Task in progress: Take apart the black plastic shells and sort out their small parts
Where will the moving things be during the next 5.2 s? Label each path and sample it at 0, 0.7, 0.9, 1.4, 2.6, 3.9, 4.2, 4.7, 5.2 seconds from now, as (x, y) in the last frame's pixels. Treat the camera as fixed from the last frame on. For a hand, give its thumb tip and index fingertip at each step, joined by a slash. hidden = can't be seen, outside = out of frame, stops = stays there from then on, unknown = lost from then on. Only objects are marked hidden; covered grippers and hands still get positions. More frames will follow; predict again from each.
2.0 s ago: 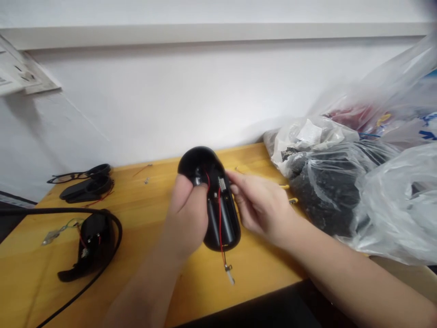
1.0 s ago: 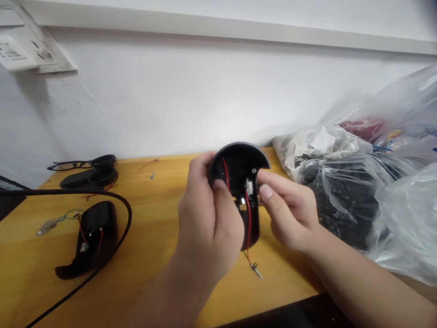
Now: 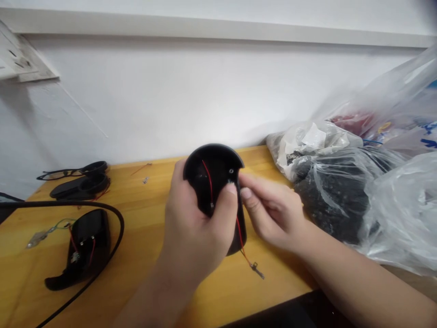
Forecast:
black plastic shell with red wire: (217, 187) (217, 192) (221, 194) (211, 187) (223, 198) (217, 195) (214, 190) (213, 189) (219, 189)
left hand: (233, 184)/(218, 167) (229, 176)/(217, 178) (232, 178)/(222, 177) (231, 178)/(221, 193) (236, 184)/(228, 181) (231, 184)/(223, 180) (231, 182)/(223, 187) (233, 184)/(229, 189) (234, 198)/(225, 179)
right hand: (240, 196)/(224, 181) (235, 194)/(224, 184) (236, 190)/(226, 179) (239, 196)/(236, 178) (239, 184)/(252, 195) (235, 185)/(239, 193) (234, 184)/(232, 189) (234, 193)/(232, 196) (238, 194)/(237, 204)

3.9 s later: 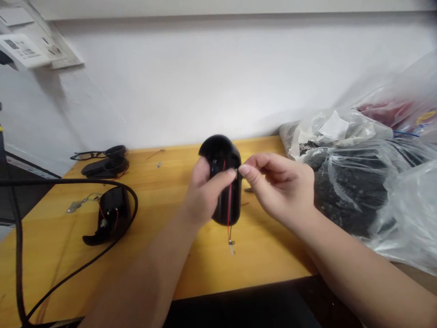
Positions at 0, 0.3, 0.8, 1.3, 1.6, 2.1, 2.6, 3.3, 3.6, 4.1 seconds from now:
black plastic shell with red wire: (223, 178) (220, 173) (219, 171) (225, 172) (232, 165) (224, 167) (228, 163) (216, 175) stops
left hand: (237, 168)/(229, 165) (237, 166)/(229, 171) (238, 167)/(234, 172) (239, 180)/(231, 162) (234, 180)/(225, 154) (230, 175)/(221, 154) (229, 173)/(220, 152) (226, 163)/(221, 159) (226, 167)/(226, 166) (225, 171)/(226, 165)
right hand: (241, 169)/(244, 177) (240, 168)/(238, 173) (239, 175)/(237, 178) (242, 177)/(242, 186) (239, 176)/(237, 181) (229, 171)/(231, 184) (231, 168)/(237, 184) (240, 172)/(235, 170) (233, 188)/(232, 172) (227, 191)/(234, 177)

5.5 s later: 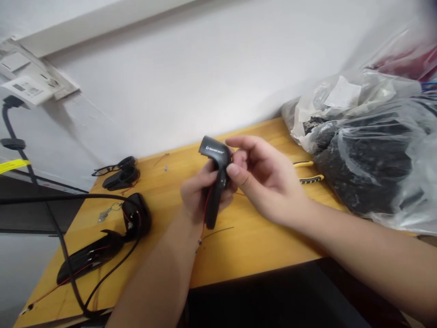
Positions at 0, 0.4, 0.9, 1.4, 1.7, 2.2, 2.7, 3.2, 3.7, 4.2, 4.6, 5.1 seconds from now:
black plastic shell with red wire: (216, 178) (219, 178) (221, 177) (206, 168) (202, 173) (207, 173) (204, 177) (210, 160) (199, 170) (206, 168) stops
left hand: (223, 172)/(225, 170) (227, 172)/(229, 171) (228, 171)/(234, 175) (195, 154)/(223, 173) (194, 152)/(219, 169) (187, 155)/(221, 179) (193, 163)/(220, 181) (211, 150)/(222, 157) (184, 173)/(224, 163) (209, 185)/(214, 162) (207, 178)/(208, 165) (199, 181)/(213, 158)
right hand: (225, 169)/(225, 148) (222, 171)/(224, 148) (222, 170)/(223, 148) (212, 209)/(208, 142) (207, 229)/(202, 149) (210, 232)/(203, 146) (210, 236)/(202, 148) (208, 217)/(211, 135) (208, 229)/(221, 133) (207, 229)/(220, 132) (208, 223)/(219, 133) (208, 224)/(218, 132)

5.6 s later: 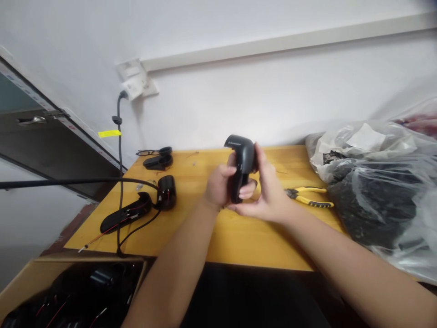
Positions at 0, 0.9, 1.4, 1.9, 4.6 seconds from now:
black plastic shell with red wire: (240, 166) (232, 161) (244, 177) (256, 166) (244, 182)
left hand: (239, 167)/(248, 161) (242, 158)/(242, 156) (252, 170)/(251, 183) unknown
right hand: (228, 206)/(257, 141) (255, 187)/(253, 146) (248, 192)/(239, 162) (256, 161)/(264, 183) (281, 149)/(276, 160)

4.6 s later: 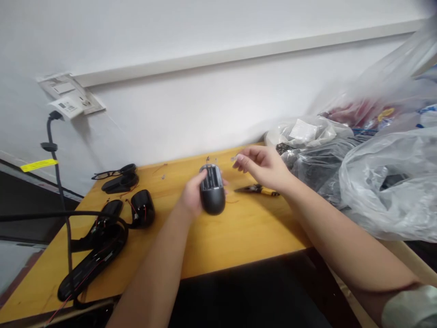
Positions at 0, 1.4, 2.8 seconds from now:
black plastic shell with red wire: (212, 190) (218, 196) (224, 203)
small metal contact: (234, 159) (225, 173) hidden
left hand: (206, 170)/(221, 173) (216, 174)/(229, 177) (221, 175)/(219, 192)
right hand: (234, 155)/(235, 164) (230, 174)/(227, 175) (220, 182)/(227, 182)

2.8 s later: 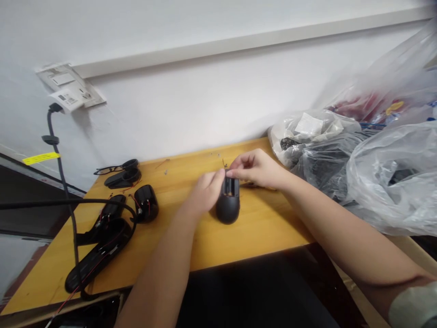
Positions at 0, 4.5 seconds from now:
black plastic shell with red wire: (145, 203) (139, 195)
left hand: (225, 170)/(223, 187) (155, 205)/(152, 199)
right hand: (225, 177)/(231, 176) (255, 203)/(264, 208)

